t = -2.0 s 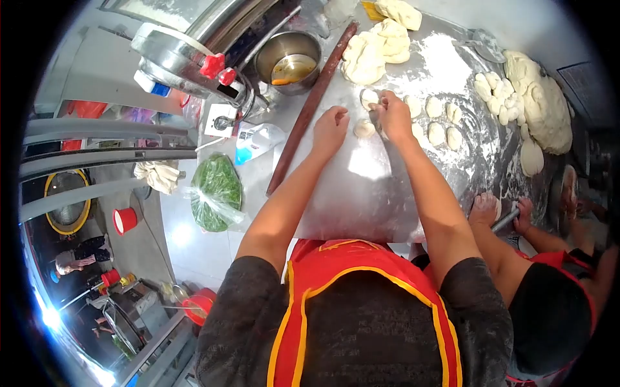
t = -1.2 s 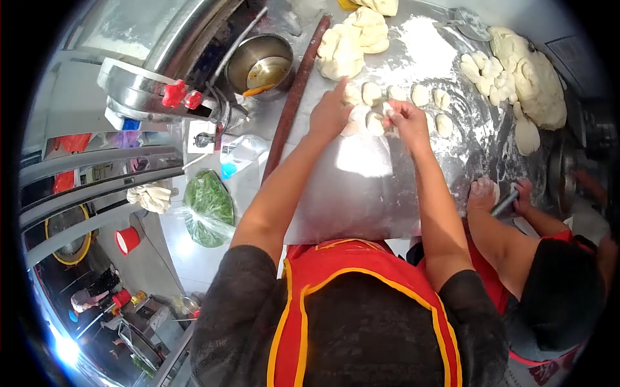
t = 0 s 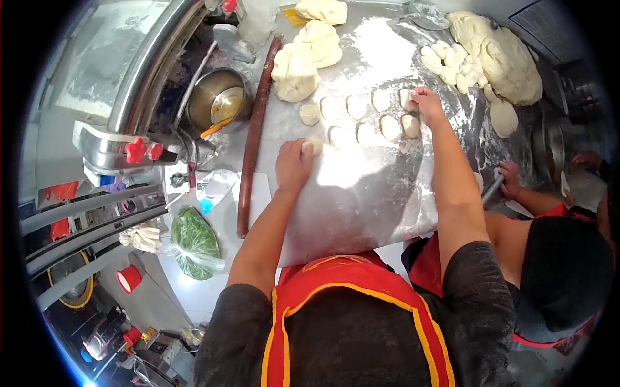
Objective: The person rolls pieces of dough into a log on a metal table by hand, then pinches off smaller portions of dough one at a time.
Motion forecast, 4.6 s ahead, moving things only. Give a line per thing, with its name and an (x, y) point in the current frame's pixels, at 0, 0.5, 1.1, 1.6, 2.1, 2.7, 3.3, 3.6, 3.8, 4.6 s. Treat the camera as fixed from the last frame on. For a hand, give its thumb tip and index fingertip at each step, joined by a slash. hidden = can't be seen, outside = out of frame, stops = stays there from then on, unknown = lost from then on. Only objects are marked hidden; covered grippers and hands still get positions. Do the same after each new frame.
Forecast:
small round dough piece: (313, 146) (312, 147) hidden hidden hidden (318, 178) (320, 141) stops
left hand: (310, 150)/(305, 141) (310, 149)/(305, 141) (316, 149)/(312, 150) (307, 146)/(306, 148) (303, 121)/(326, 128) (298, 159)/(314, 151) (277, 119)/(295, 111) (290, 59)/(284, 53) (299, 114)/(281, 96) (304, 149)/(288, 132)
right hand: (410, 91)/(409, 90) (409, 94)/(413, 92) (411, 98)/(407, 93) (363, 116)/(363, 116) (314, 168)/(309, 158) (319, 196)/(309, 184) (352, 168)/(344, 162) (379, 125)/(376, 115) (401, 80)/(411, 70) (376, 91)/(372, 83)

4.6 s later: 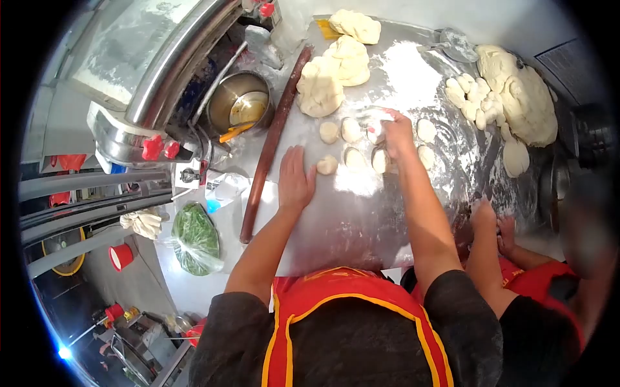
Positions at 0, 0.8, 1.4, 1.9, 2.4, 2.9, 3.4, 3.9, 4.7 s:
left hand: (313, 168)/(300, 148) (313, 167)/(300, 150) (313, 167)/(301, 150) (313, 166)/(302, 149) (313, 167)/(303, 150) (312, 166)/(301, 151) (309, 165)/(300, 151) (313, 164)/(302, 148) (370, 147)/(359, 119)
right hand: (392, 119)/(390, 109) (387, 141)/(384, 128) (413, 146)/(409, 133) (421, 98)/(423, 88) (446, 158)/(447, 149) (415, 136)/(414, 127) (354, 159)/(345, 144) (370, 133)/(364, 110) (380, 131)/(395, 109)

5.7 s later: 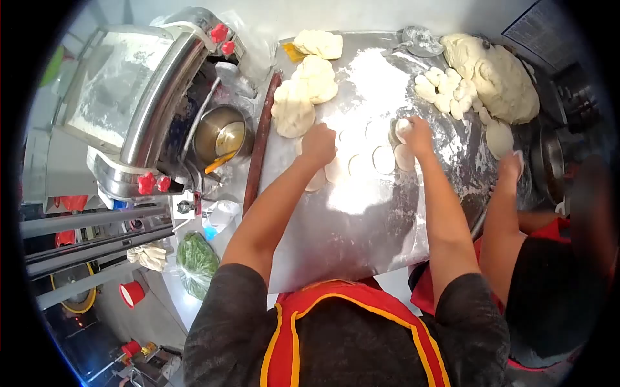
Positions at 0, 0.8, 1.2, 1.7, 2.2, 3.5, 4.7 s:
large piece of dough: (293, 109) (290, 103) (285, 105) (286, 208) (318, 237) (318, 237) (333, 243)
small round dough piece: (314, 179) (314, 179) (314, 179) (314, 179) (311, 175) (316, 146) (281, 160)
small round dough piece: (304, 147) (304, 147) (304, 147) (304, 147) (304, 147) (312, 145) (268, 162)
small round dough piece: (329, 138) (281, 122) stops
small round dough piece: (353, 137) (353, 137) (353, 137) (353, 137) (353, 137) (339, 141) hidden
small round dough piece: (378, 133) (368, 135) (343, 113) hidden hidden hidden hidden
small round dough piece: (403, 130) (344, 113) hidden hidden hidden hidden hidden
small round dough piece: (359, 167) (359, 167) (359, 167) (359, 167) (341, 178) (339, 141) hidden
small round dough piece: (384, 160) (384, 160) (384, 160) (368, 168) (347, 173) (341, 139) (310, 131)
small round dough piece: (404, 158) (370, 132) (340, 110) (340, 114) (340, 114) (340, 114) hidden
left hand: (336, 150)/(332, 138) (324, 116)/(307, 96) (288, 100)/(273, 88) (282, 210)/(279, 190) (309, 182)/(295, 173) (314, 148)/(308, 138) (332, 224)/(332, 214)
right hand: (402, 135)/(406, 123) (365, 137)/(376, 124) (358, 129)/(369, 115) (366, 170)/(370, 161) (342, 180)/(349, 164) (332, 154)/(338, 141) (343, 221)/(341, 222)

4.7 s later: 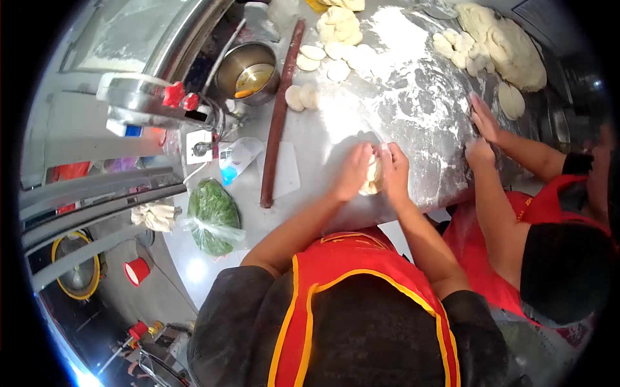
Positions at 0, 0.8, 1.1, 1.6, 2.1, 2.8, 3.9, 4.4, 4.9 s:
large piece of dough: (370, 172) (378, 176) (371, 164) (373, 172) (374, 145) (373, 136) (372, 170) (373, 146) (369, 149)
left hand: (366, 155)/(364, 147) (377, 141)/(374, 143) (376, 141)/(372, 140) (373, 165)/(370, 162) (372, 124)/(369, 123) (373, 113)/(368, 113) (371, 170)/(371, 155) (371, 135)/(367, 118) (348, 128)/(339, 108)
right hand: (378, 151)/(375, 154) (389, 150)/(387, 150) (378, 143)/(383, 143) (377, 164)/(380, 158) (379, 125)/(383, 122) (380, 116)/(384, 115) (372, 168)/(375, 152) (373, 136)/(380, 118) (359, 129)/(372, 110)

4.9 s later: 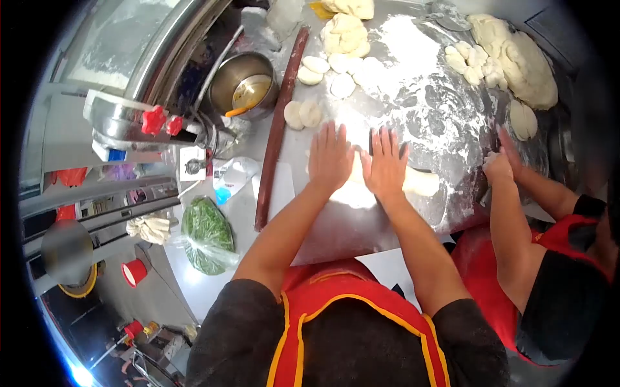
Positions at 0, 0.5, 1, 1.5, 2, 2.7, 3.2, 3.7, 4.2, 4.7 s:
large piece of dough: (372, 176) (370, 206) (384, 178) (384, 163) (375, 183) (370, 189) (369, 195) (374, 173) (383, 169) (382, 200)
left hand: (351, 150)/(342, 128) (382, 223)/(382, 200) (394, 171)/(396, 146) (377, 139)/(366, 114) (343, 188)/(334, 171) (359, 184)/(356, 162) (347, 208)/(351, 184) (355, 160)/(356, 136) (376, 151)/(366, 123) (387, 141)/(375, 116)
right hand: (363, 153)/(377, 131) (393, 221)/(405, 199) (414, 174)/(424, 153) (415, 143)/(429, 127) (376, 187)/(386, 162) (357, 190)/(369, 167) (344, 206)/(359, 181) (349, 160)/(369, 139) (391, 152)/(409, 132) (393, 216)/(408, 189)

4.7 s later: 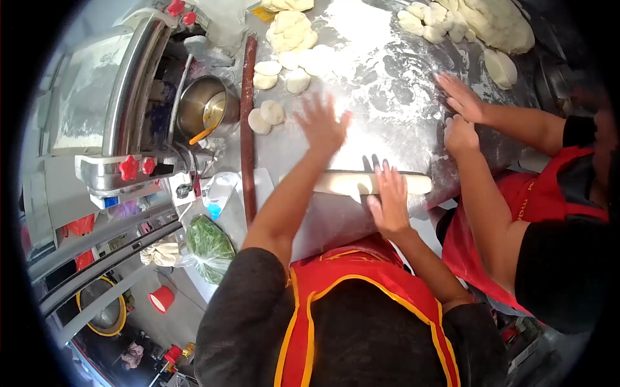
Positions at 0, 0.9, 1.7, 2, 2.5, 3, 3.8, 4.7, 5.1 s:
large piece of dough: (356, 183) (355, 182) (356, 148) (356, 178) (341, 155) (343, 161) (350, 160) (330, 161) (335, 160)
left hand: (352, 123)/(335, 102) (315, 133)/(300, 114) (330, 137)/(323, 113) (318, 190)/(316, 166) (308, 150)/(301, 135) (313, 160)/(302, 138) (330, 181)/(321, 151) (391, 166)/(383, 140) (398, 164)/(386, 145)
right hand: (370, 197)/(380, 167) (329, 144)/(327, 126) (372, 136)/(379, 113) (394, 190)/(396, 164) (345, 137)/(351, 118) (311, 164)/(316, 137) (381, 150)/(389, 127) (396, 162)/(393, 140) (390, 152)/(390, 140)

